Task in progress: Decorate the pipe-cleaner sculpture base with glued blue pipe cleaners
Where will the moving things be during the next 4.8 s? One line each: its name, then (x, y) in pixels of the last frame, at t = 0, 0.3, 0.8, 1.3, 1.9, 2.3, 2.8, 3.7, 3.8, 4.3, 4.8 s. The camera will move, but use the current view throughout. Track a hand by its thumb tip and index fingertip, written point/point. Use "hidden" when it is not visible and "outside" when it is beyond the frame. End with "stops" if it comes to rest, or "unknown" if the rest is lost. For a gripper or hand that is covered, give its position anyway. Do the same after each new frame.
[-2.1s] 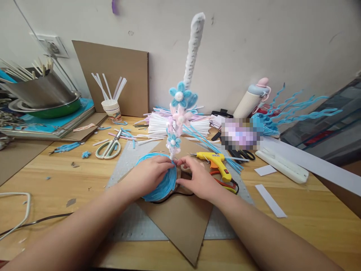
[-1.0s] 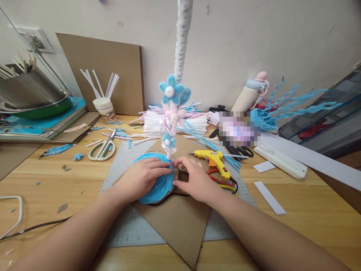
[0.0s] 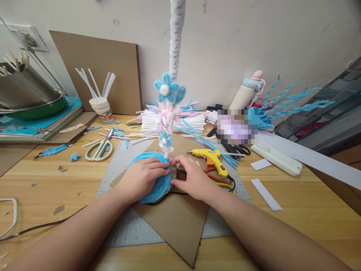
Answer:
left hand: (159, 173)/(170, 174) (158, 172)/(170, 169) (159, 174)/(172, 172) (153, 178)/(171, 182) (152, 179)/(170, 182) (152, 179)/(170, 181) (152, 179)/(170, 182) (154, 178)/(167, 182) stops

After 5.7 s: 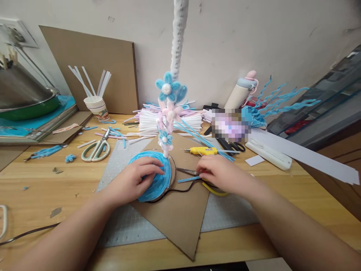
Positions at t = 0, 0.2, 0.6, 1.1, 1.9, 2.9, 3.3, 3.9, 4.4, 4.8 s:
yellow hot glue gun: (208, 152) (208, 152) (208, 152) (208, 152) (208, 152) (208, 152) (209, 153) (227, 136) (228, 144) (223, 150)
short blue pipe cleaner: (189, 179) (189, 181) (188, 181) (184, 170) (173, 165) (173, 171) (162, 154) (169, 159) (174, 162) (174, 162)
left hand: (155, 174)/(165, 176) (161, 191)/(163, 167) (159, 190)/(167, 171) (160, 191)/(172, 194) (162, 164)/(172, 161) (163, 164)/(172, 163) (158, 163)/(163, 161) (174, 163)/(167, 165) (177, 164)/(170, 163) (182, 165)/(178, 167)
right hand: (203, 172)/(200, 174) (198, 178)/(196, 180) (196, 177)/(196, 180) (194, 171)/(193, 174) (178, 172)/(174, 171) (173, 181)/(173, 173) (206, 155)/(215, 161) (216, 152)/(214, 151) (207, 147)/(206, 149) (201, 156)/(201, 155)

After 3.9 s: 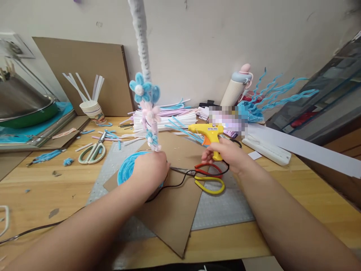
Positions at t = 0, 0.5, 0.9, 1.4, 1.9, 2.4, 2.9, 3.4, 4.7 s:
yellow hot glue gun: (210, 135) (207, 142) (201, 148) (202, 149) (188, 153) (183, 152) (182, 155) (185, 158) (186, 166)
short blue pipe cleaner: (160, 159) (166, 162) (165, 162) (179, 171) (151, 154) stops
left hand: (166, 163)/(160, 165) (168, 163)/(162, 163) (172, 164)/(169, 167) (174, 171)/(171, 173) (152, 162)/(146, 166) (153, 163)/(147, 167) stops
right hand: (206, 151)/(205, 150) (197, 146)/(195, 148) (190, 155)/(191, 155) (189, 151)/(191, 157) (178, 159)/(182, 165) (176, 157)/(179, 164) (174, 160)/(177, 165) (177, 164)/(178, 166) (180, 175)/(183, 177)

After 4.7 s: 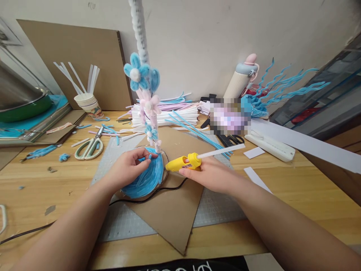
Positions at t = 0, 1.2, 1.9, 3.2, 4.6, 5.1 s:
yellow hot glue gun: (187, 163) (184, 173) (209, 142) (207, 147) stops
short blue pipe cleaner: (151, 151) (151, 156) (140, 171) (167, 155) stops
left hand: (152, 161)/(149, 163) (152, 162)/(149, 164) (147, 155)/(142, 158) (157, 159)/(160, 155) stops
right hand: (181, 171)/(183, 173) (179, 185)/(186, 188) (207, 140)/(213, 151) (179, 160)/(176, 161) (176, 161)/(173, 163) (176, 163)/(174, 163)

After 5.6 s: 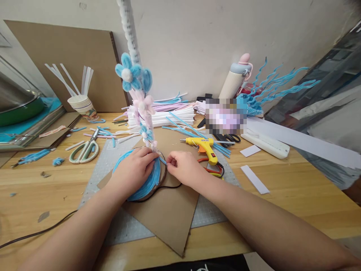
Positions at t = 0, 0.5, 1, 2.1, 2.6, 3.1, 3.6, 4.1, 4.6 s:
short blue pipe cleaner: (162, 160) (162, 171) stops
left hand: (154, 160)/(160, 158) (154, 160)/(160, 158) (154, 160)/(160, 159) (157, 175)/(159, 162) (157, 175)/(160, 159) (150, 170)/(157, 162) (145, 176)/(163, 171) stops
right hand: (170, 166)/(167, 167) (166, 172)/(162, 172) (164, 178)/(162, 172) (163, 179)/(159, 164) (161, 180)/(160, 163) (160, 181)/(158, 159) (160, 181)/(157, 159) (159, 181)/(156, 161) (159, 181)/(156, 162)

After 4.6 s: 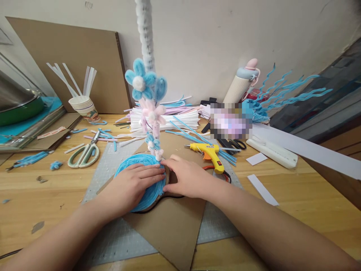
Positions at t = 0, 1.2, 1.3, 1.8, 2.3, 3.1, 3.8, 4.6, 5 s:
left hand: (150, 183)/(167, 178) (143, 186)/(163, 187) (140, 187)/(162, 189) (141, 188)/(162, 191) (140, 189)/(161, 192) (144, 185)/(166, 182) (146, 188)/(167, 181) stops

